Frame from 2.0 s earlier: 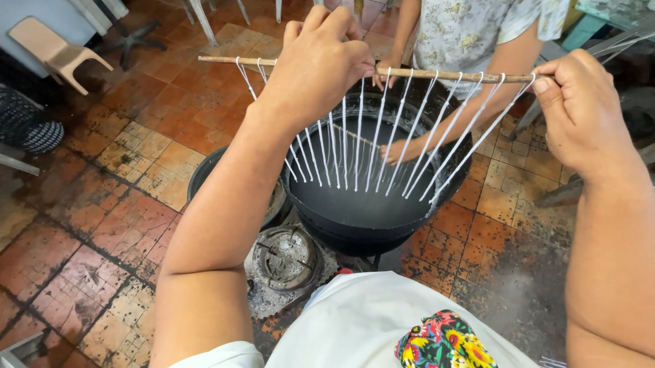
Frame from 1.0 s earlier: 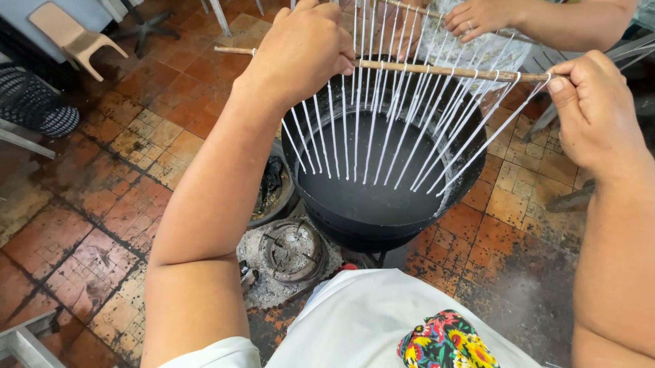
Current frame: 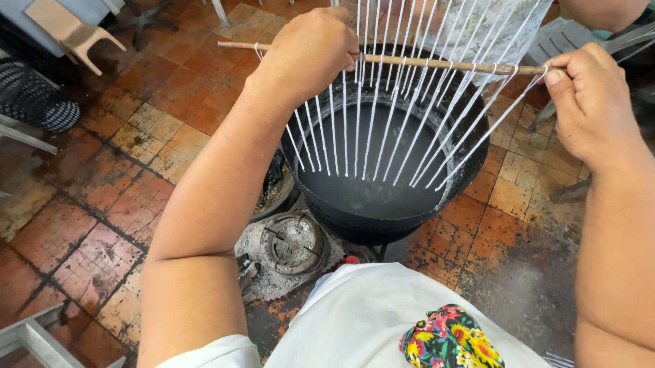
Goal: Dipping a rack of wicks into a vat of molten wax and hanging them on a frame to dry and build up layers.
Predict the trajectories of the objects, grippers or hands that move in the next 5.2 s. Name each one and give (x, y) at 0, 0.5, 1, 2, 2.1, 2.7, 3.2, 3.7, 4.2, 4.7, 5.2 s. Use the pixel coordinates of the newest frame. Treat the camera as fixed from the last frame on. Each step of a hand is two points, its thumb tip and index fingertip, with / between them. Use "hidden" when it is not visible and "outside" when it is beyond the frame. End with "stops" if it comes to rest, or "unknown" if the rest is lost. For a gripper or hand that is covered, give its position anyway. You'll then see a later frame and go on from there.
light wooden rod with white wicks: (389, 102) (383, 134) (370, 174) (371, 171) (371, 171) (373, 164) (380, 129) (385, 104) (386, 86) (387, 91) (392, 105)
left hand: (349, 59)/(342, 68) (359, 116)/(357, 114) (357, 162)/(355, 159) (361, 167)/(360, 169) (361, 168)/(359, 170) (360, 158)/(359, 158) (361, 111)/(361, 111) (361, 82)/(361, 46) (338, 200)/(339, 201) (336, 208)/(340, 205) (338, 150)/(340, 132)
right hand: (552, 72)/(546, 74) (511, 118)/(524, 82) (433, 169)/(433, 152) (424, 188)/(420, 178) (425, 188)/(420, 178) (426, 176)/(426, 171) (425, 116)/(427, 107) (434, 80)/(436, 81) (451, 48)/(453, 54) (456, 55)/(459, 60) (450, 73)/(452, 81)

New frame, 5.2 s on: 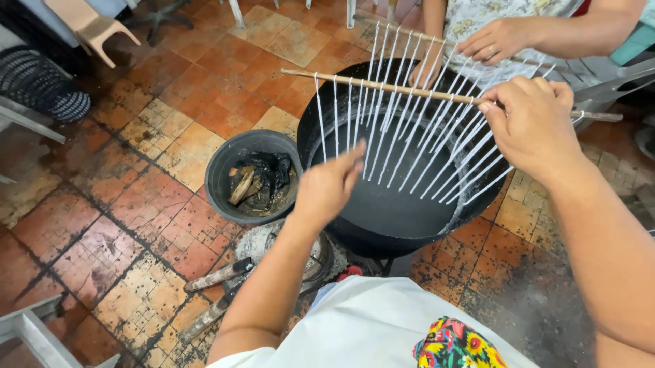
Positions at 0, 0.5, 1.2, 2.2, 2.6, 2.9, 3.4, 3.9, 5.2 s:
light wooden rod with white wicks: (420, 129) (419, 137) (418, 137) (405, 162) (389, 178) (385, 180) (381, 185) (384, 172) (399, 135)
left hand: (361, 170)/(364, 152) (356, 120)/(365, 88) (347, 103)/(349, 92) (382, 147)/(380, 143) (373, 163)/(372, 160) (373, 170)/(371, 170) (371, 185)/(369, 185) (370, 166)/(370, 168) (379, 100)/(378, 101)
right hand: (483, 103)/(483, 110) (484, 113)/(483, 120) (478, 115)/(477, 121) (447, 156)/(449, 150) (453, 189)/(459, 172) (426, 209)/(427, 204) (431, 213)/(428, 208) (443, 201)/(442, 191) (471, 352)/(465, 337)

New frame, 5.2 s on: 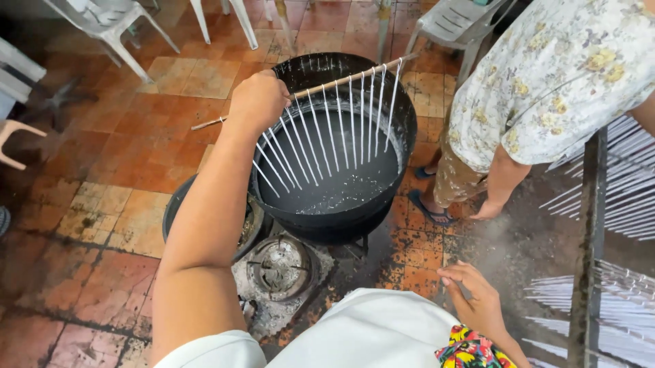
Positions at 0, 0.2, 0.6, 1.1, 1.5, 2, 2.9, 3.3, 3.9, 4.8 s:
light wooden rod with white wicks: (315, 123) (312, 120) (312, 113) (343, 100) (501, 192) outside outside outside outside outside
left hand: (284, 99)/(285, 100) (283, 97)/(285, 99) (280, 90)/(282, 91) (311, 45)/(314, 43) (476, 111)/(471, 99) outside outside outside outside outside
right hand: (447, 280)/(438, 270) (433, 287)/(424, 279) (415, 298)/(412, 290) (505, 295)/(500, 289) outside outside outside outside outside unknown

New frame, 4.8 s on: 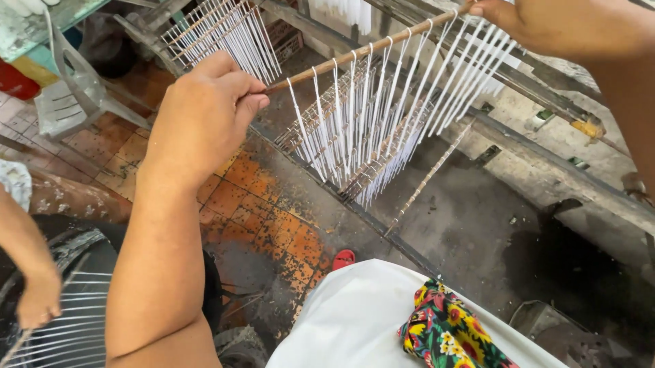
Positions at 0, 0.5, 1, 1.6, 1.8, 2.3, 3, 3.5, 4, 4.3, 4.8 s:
light wooden rod with white wicks: (387, 87) (409, 91) (418, 115) (403, 159) (400, 162) (398, 167) (396, 171) (406, 163) (406, 163) hidden hidden
darker crooked wooden rod with white wicks: (430, 176) (430, 176) (430, 176) (430, 176) (430, 176) (430, 176) (430, 176) (432, 171) (432, 173) (450, 131) (425, 76)
left hand: (262, 96)/(260, 95) (334, 123)/(327, 121) (369, 160)/(363, 155) (368, 201)/(363, 198) (368, 205)/(364, 202) (364, 209)/(360, 205) (362, 209)/(357, 205) (393, 234)/(385, 225) (389, 219)/(385, 214) (379, 167)/(372, 177) (253, 122)/(242, 124)

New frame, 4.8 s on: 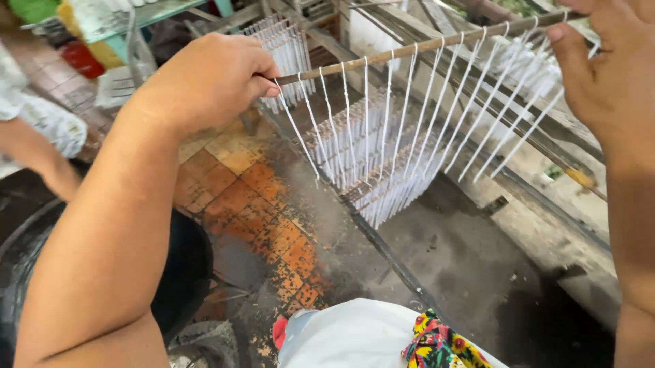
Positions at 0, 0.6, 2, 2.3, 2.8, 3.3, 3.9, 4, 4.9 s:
darker crooked wooden rod with white wicks: (425, 92) (129, 137) outside outside outside outside outside outside outside
left hand: (274, 87)/(266, 89) outside outside outside outside outside outside outside outside
right hand: (556, 23)/(563, 1) (234, 54)/(233, 50) outside outside outside (7, 8)/(10, 14) outside outside (75, 185)/(83, 183)

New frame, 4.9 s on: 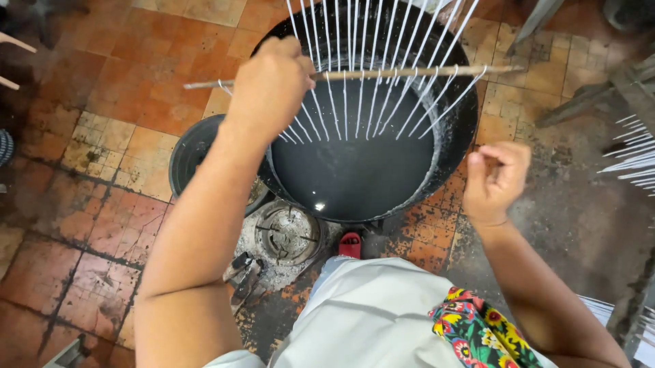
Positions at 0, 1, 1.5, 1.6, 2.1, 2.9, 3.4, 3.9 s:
darker crooked wooden rod with white wicks: (348, 97) (352, 130) (352, 132) (353, 133) (351, 129) (354, 64) (351, 25) outside
left hand: (311, 86)/(299, 79) (340, 118)/(337, 117) (333, 125)/(334, 129) (334, 125)/(336, 128) (337, 125)/(336, 127) (322, 44)/(314, 40) outside outside
right hand: (477, 149)/(481, 151) (405, 169)/(402, 164) (408, 172)/(404, 164) (408, 174)/(404, 165) (409, 171)/(405, 165) (399, 166)/(399, 161) (393, 121)/(417, 72) (385, 109)/(419, 46)

